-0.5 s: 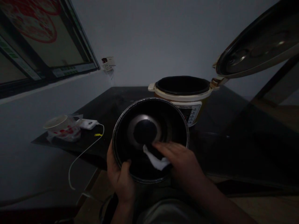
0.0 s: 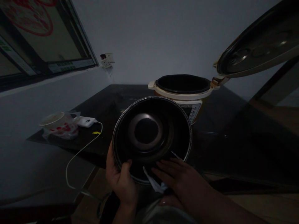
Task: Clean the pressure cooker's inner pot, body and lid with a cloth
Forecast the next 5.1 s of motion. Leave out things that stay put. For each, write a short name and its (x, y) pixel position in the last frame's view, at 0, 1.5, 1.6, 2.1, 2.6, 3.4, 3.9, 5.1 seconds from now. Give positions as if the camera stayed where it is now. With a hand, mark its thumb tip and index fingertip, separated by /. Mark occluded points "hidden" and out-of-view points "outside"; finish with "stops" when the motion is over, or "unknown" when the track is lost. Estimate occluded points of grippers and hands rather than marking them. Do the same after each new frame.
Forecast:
black inner pot: (152, 140) (158, 142) stops
black and white cloth: (158, 174) (174, 124) (174, 125) (146, 164) (178, 132) (145, 160) (167, 143) (163, 149)
left hand: (129, 156)/(112, 140) (138, 156)/(124, 137) (138, 155)/(124, 137) (136, 156)/(123, 137) (137, 155)/(123, 138) (134, 151)/(121, 137) stops
right hand: (156, 210)/(150, 170) (173, 135)/(164, 130) (173, 138)/(164, 133) (147, 173)/(137, 161) (178, 145)/(173, 138) (147, 169)/(142, 164) (167, 151)/(164, 149) (158, 165)/(155, 152)

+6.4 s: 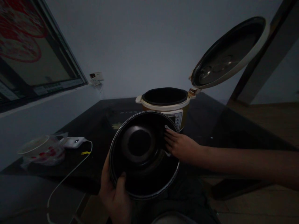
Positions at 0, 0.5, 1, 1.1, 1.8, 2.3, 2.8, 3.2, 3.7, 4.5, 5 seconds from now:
black inner pot: (145, 154) (147, 154) (148, 153) (148, 154) (150, 154) (150, 154) (150, 154) (150, 155) (152, 156) (150, 154) (150, 157)
black and white cloth: (167, 139) (128, 173) (122, 156) (126, 176) (120, 156) (126, 192) (151, 176) (122, 160) (133, 137) (124, 143) (142, 129)
left hand: (124, 167)/(109, 153) (120, 166)/(109, 154) (120, 167)/(110, 154) (119, 166)/(109, 154) (115, 165)/(109, 153) (108, 171)/(110, 153) (124, 166)/(109, 154) (122, 167)/(109, 156) (127, 173)/(110, 156) (123, 169)/(112, 154) (126, 172)/(111, 156)
right hand: (168, 152)/(165, 145) (126, 179)/(118, 174) (123, 156)/(112, 150) (125, 199)/(117, 174) (120, 152)/(114, 148) (131, 221)/(119, 184) (153, 183)/(144, 184) (123, 172)/(112, 159) (134, 128)/(130, 122) (112, 165)/(121, 130) (146, 124)/(148, 118)

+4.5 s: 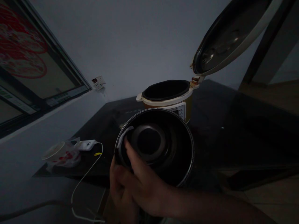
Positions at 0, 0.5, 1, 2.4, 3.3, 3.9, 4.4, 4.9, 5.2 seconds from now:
black inner pot: (155, 152) (155, 154) (154, 155) (159, 155) (163, 157) (160, 156) (164, 156) stops
black and white cloth: (122, 145) (140, 128) (165, 123) (167, 124) (165, 122) (162, 122) (137, 148) (176, 154) (175, 120)
left hand: (129, 168)/(117, 155) (132, 171)/(116, 156) (133, 170)/(116, 156) (136, 170)/(123, 157) (140, 170)/(127, 156) (139, 169)/(125, 156) (139, 170)/(127, 155) (138, 166)/(126, 154) (139, 165)/(128, 151)
right hand: (109, 168)/(120, 132) (143, 123)/(146, 117) (179, 124)/(180, 117) (176, 127)/(177, 121) (179, 126)/(182, 120) (178, 124)/(180, 117) (132, 158)/(130, 139) (177, 169)/(172, 167) (184, 138)/(162, 136)

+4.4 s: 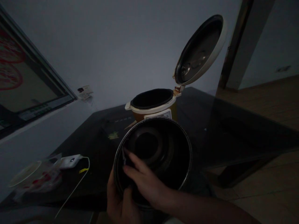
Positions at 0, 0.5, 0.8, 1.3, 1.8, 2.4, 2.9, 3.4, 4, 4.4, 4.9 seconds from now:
black and white cloth: (126, 157) (166, 159) (161, 126) (174, 133) (148, 171) (135, 144) (164, 144) (153, 141) (140, 137) (153, 151) (135, 144)
left hand: (129, 181)/(116, 166) (127, 177)/(115, 165) (128, 175)/(117, 161) (127, 174)/(116, 160) (126, 175)/(115, 162) (126, 175)/(117, 161) (126, 175)/(116, 161) (125, 176)/(117, 162) (120, 178)/(109, 164) (118, 177)/(107, 165) (118, 177)/(106, 165)
right hand: (121, 168)/(119, 148) (168, 174)/(163, 173) (170, 142)/(149, 142) (182, 157)/(168, 156) (157, 187)/(142, 174) (139, 158)/(129, 147) (165, 165)/(160, 145) unknown

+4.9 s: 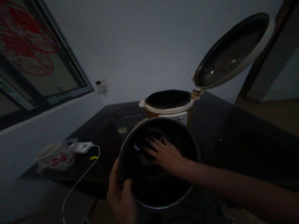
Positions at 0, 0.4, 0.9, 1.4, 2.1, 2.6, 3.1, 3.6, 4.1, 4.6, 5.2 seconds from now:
black inner pot: (159, 163) (160, 162) (161, 163) (161, 162) (164, 165) (162, 163) (162, 162) (162, 163) (163, 163) (165, 164) (166, 166)
black and white cloth: (146, 142) (160, 150) (147, 142) (154, 155) (144, 140) (165, 139) (161, 168) (136, 149) (136, 150) (162, 167) (157, 136)
left hand: (130, 172)/(119, 157) (130, 171)/(119, 157) (132, 171)/(121, 157) (131, 172)/(121, 157) (133, 175)/(123, 159) (132, 175)/(121, 159) (132, 175)/(122, 158) (132, 175)/(121, 158) (133, 174)/(123, 158) (134, 172)/(125, 156) (136, 173)/(127, 157)
right hand: (153, 163)/(143, 148) (167, 171)/(157, 156) (153, 159)/(145, 147) (160, 174)/(152, 159) (147, 155)/(140, 141) (165, 166)/(162, 142) (156, 187)/(155, 176) (139, 150)/(130, 140) (138, 148)/(133, 136) (164, 177)/(161, 173) (159, 141)/(154, 136)

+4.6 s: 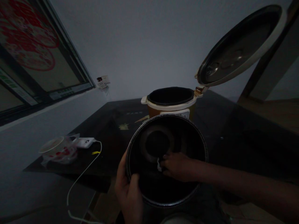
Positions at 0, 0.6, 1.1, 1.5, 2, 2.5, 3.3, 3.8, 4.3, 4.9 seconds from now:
black and white cloth: (163, 162) (158, 132) (152, 135) (166, 147) (147, 145) (159, 152) (153, 141) (153, 137) (154, 138) (161, 168)
left hand: (136, 167)/(127, 151) (138, 168)/(129, 152) (136, 169)/(127, 153) (135, 166)/(124, 151) (135, 168)/(125, 152) (135, 167)/(125, 151) (135, 167)/(125, 153) (138, 168)/(128, 152) (140, 167)/(131, 151) (138, 166)/(121, 153)
right hand: (165, 172)/(162, 168) (161, 137)/(155, 132) (158, 149)/(149, 135) (171, 171)/(161, 153) (155, 164)/(144, 152) (166, 174)/(155, 157) (157, 155)/(149, 146) (152, 145)/(146, 141) (150, 147)/(144, 143) (167, 169)/(161, 145)

